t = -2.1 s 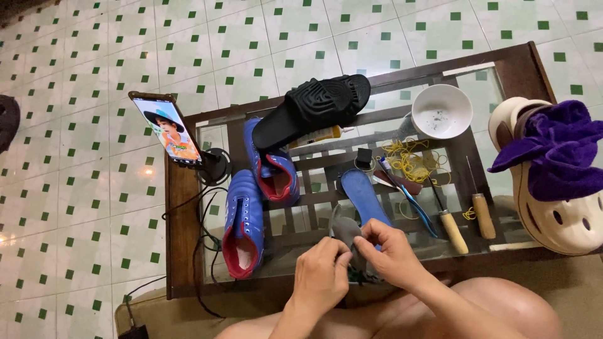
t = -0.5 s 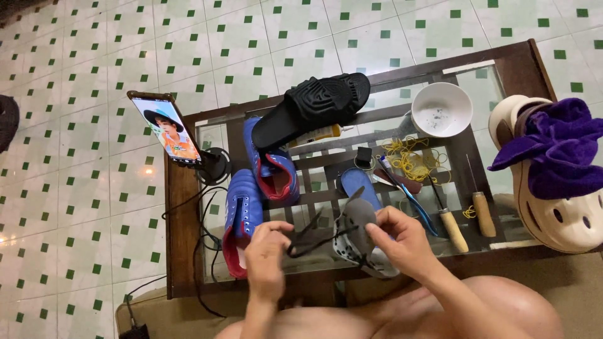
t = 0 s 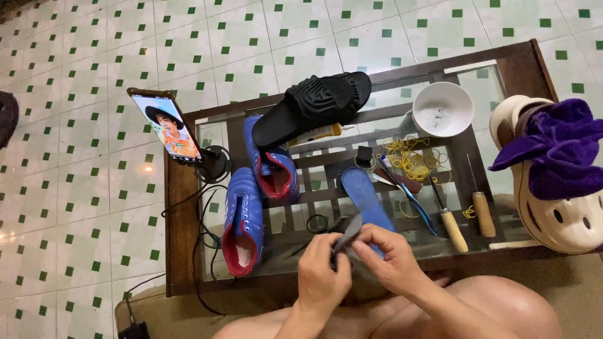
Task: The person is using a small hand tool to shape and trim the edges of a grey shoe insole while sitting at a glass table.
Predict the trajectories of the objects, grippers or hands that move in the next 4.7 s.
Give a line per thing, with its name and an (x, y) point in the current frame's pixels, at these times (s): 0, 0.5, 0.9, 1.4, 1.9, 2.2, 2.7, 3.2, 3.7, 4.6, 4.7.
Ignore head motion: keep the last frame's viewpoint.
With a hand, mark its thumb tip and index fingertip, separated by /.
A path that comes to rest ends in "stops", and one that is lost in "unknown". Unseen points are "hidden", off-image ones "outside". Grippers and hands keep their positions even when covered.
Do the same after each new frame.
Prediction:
grey perforated insole: (341, 256) (350, 279) (351, 278) (349, 276) (341, 268) (345, 277) (335, 265) (332, 268) (328, 261) (356, 256) (353, 258)
grey perforated insole: (351, 229) (370, 220) (381, 219) (367, 215) (358, 218) (364, 222) (366, 226) (362, 226) (349, 218) (360, 220) (364, 225)
black shoelace: (316, 229) (319, 225) (324, 224) (324, 225) (341, 244) (327, 230) (345, 266) (349, 281) (352, 285) hidden hidden
left hand: (338, 250)/(340, 237) (340, 244)/(345, 237) (344, 242)/(345, 248) (339, 240)/(340, 246) (335, 238)/(337, 245) (337, 240)/(339, 242) (325, 235)/(327, 241) (318, 231)/(321, 232) (310, 226)/(311, 228) (340, 243)/(345, 240) (340, 244)/(343, 242)
right hand: (357, 243)/(358, 250) (352, 238)/(352, 234) (358, 242)/(362, 243) (354, 247)/(357, 245) (354, 266)/(354, 264) (351, 258)/(347, 254) (368, 295)/(367, 303) (368, 329)/(381, 329) (395, 336)/outside (363, 253)/(357, 252) (362, 264)/(348, 246)

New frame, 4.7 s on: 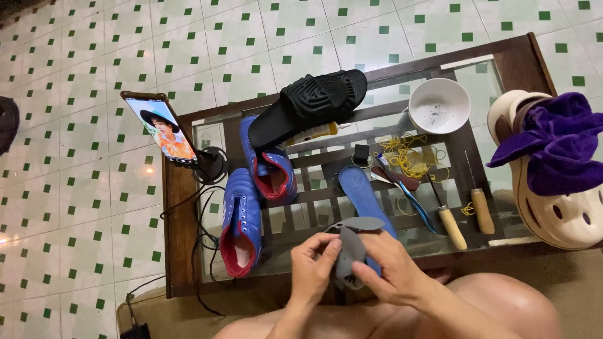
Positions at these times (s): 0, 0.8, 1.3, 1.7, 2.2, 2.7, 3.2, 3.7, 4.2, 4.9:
grey perforated insole: (350, 256) (350, 283) (349, 293) (342, 295) (345, 293) (365, 285) (368, 287) (368, 288) (365, 287) (359, 288)
grey perforated insole: (361, 223) (369, 227) (367, 238) (365, 246) (369, 243) (376, 223) (378, 219) (382, 226) (373, 219) (374, 223)
black shoelace: hidden (351, 254) (360, 276) (362, 290) (359, 283) (371, 258) (373, 259) (375, 265) (373, 258) (379, 243)
left hand: (337, 242)/(341, 240) (339, 246)/(338, 238) (344, 261)/(349, 249) (348, 268)/(341, 260) (347, 261)/(348, 252) (344, 239)/(347, 237) (348, 243)/(352, 239) (348, 246)/(354, 241) (345, 244)/(351, 237) (340, 245)/(345, 241)
right hand: (358, 262)/(345, 244) (355, 243)/(346, 238) (357, 251)/(355, 253) (356, 262)/(351, 263) (360, 263)/(359, 256) (363, 248)/(360, 232) (364, 239)/(364, 229) (368, 239)/(364, 238) (378, 211)/(382, 228) (394, 219)/(388, 209)

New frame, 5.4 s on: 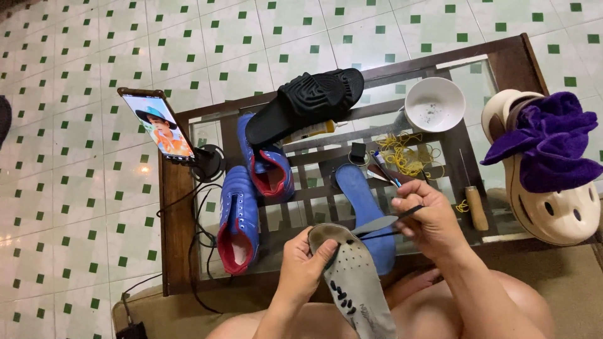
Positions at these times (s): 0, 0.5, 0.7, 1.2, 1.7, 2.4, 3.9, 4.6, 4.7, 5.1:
grey perforated insole: (352, 283) (336, 270) (339, 263) (345, 268) (343, 275) (345, 272) (339, 263) (336, 260) (336, 259) (341, 260)
grey perforated insole: (375, 225) (351, 214) (358, 216) (363, 219) (363, 218) (363, 217) (361, 221) (356, 221) stops
black shoelace: (386, 227) (374, 215) (399, 198) (397, 198) (395, 198) (394, 207) (382, 214) (359, 230) (345, 253) (349, 240)
left hand: (336, 240)/(340, 235) (314, 234)/(317, 228) (325, 236)/(324, 238) (335, 240)/(338, 241) (339, 246)/(343, 240) (339, 243)/(341, 243) (333, 238)/(331, 244) (329, 235)/(330, 239) (327, 234)/(328, 239) (337, 242)/(335, 244)
right hand: (394, 201)/(404, 194) (389, 227)/(384, 208) (354, 242)/(356, 234) (353, 240)/(354, 240) (353, 245)/(349, 241) (356, 239)/(356, 235) (353, 256)/(358, 264) (348, 267)/(349, 272) (355, 288)/(359, 293) (348, 250)/(356, 256)

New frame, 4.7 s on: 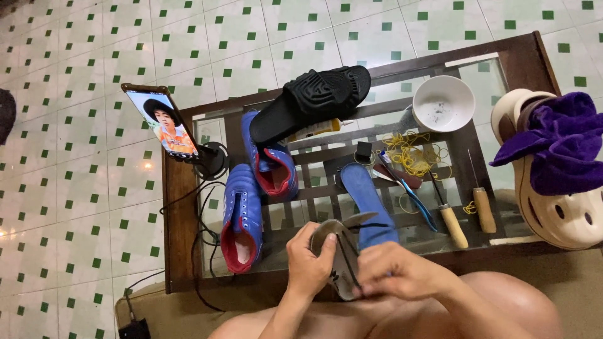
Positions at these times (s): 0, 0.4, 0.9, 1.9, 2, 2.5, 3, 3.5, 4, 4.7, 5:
grey perforated insole: (339, 260) (345, 261) (345, 259) (340, 270) (342, 272) (333, 275) (342, 276) (328, 280) (310, 262) (359, 242) (360, 236)
grey perforated insole: (359, 219) (358, 223) (354, 221) (352, 221) (364, 230) (381, 224) (374, 227) (366, 237) (351, 235) (341, 263) (337, 264)
black shoelace: (350, 254) (353, 242) (350, 244) (378, 285) (376, 291) (358, 275) (337, 256) (387, 218) (375, 202) (368, 173) (368, 173)
left hand: (331, 234)/(331, 239) (341, 243)/(339, 245) (337, 240)/(337, 241) (329, 233)/(333, 231) (335, 237)/(339, 236) (324, 245)/(328, 248) (333, 240)/(335, 240) (320, 263)/(326, 262) (271, 222)/(291, 227) (331, 240)/(334, 222) (341, 242)/(341, 236)
right hand: (360, 291)/(363, 296) (352, 251)/(360, 257) (352, 258)/(363, 265) (359, 231)/(366, 217) (357, 238)/(365, 204) (395, 196)/(397, 205) (349, 247)/(340, 233) (406, 195)/(403, 206) (401, 188)/(395, 162) (358, 228)/(355, 228) (359, 226)/(353, 221)

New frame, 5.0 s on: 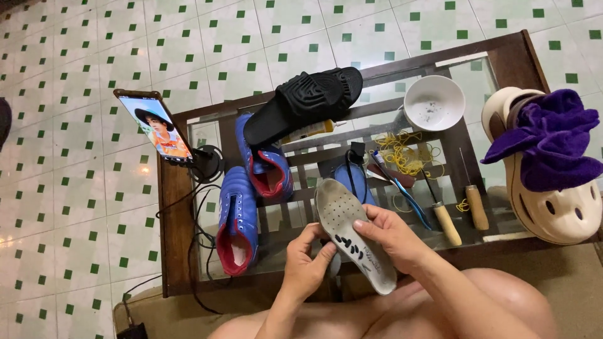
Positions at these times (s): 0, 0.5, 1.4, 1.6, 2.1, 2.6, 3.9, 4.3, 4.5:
grey perforated insole: (354, 235) (358, 222) (350, 235) (349, 236) (351, 228) (343, 215) (341, 226) (350, 237) (355, 241)
grey perforated insole: (333, 264) (324, 227) (316, 237) (313, 236) (315, 220) (311, 212) (310, 206) (312, 214) (312, 217)
left hand: (335, 241)/(336, 235) (328, 250)/(331, 246) (349, 257)/(356, 251) (350, 257)/(351, 253) (343, 243)/(343, 250) (337, 242)/(334, 252) (340, 238)/(339, 240) (345, 245)/(330, 230) (350, 246)/(332, 235)
right hand: (354, 225)/(348, 220) (362, 212)/(356, 205) (352, 226)/(348, 220) (351, 227)/(346, 220) (360, 220)/(359, 207) (347, 241)/(346, 241) (350, 243)/(339, 231) (352, 236)/(345, 234) (350, 236)/(343, 238)

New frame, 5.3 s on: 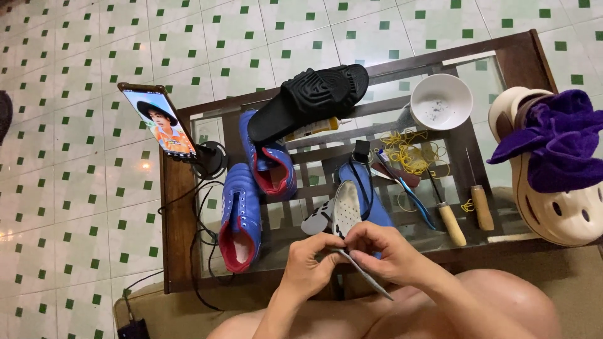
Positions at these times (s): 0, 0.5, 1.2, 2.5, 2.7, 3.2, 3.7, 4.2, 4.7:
grey perforated insole: (319, 219) (324, 219) (321, 217) (315, 219) (318, 218) (320, 219) (324, 220) (321, 217) (340, 210)
left hand: (340, 253)/(343, 247) (337, 255)/(350, 256) (327, 253)/(344, 251) (334, 237)/(332, 241) (338, 240)/(335, 245) (344, 245)/(336, 249) (350, 248)/(343, 253) (345, 246)/(339, 250) (347, 248)/(341, 248)
right hand: (351, 254)/(347, 246) (369, 261)/(357, 249) (374, 244)/(356, 234) (348, 244)/(343, 242) (346, 247)/(343, 245) (344, 251)/(343, 250) (350, 254)/(354, 253) (350, 255)/(348, 252) (355, 234)/(357, 242)

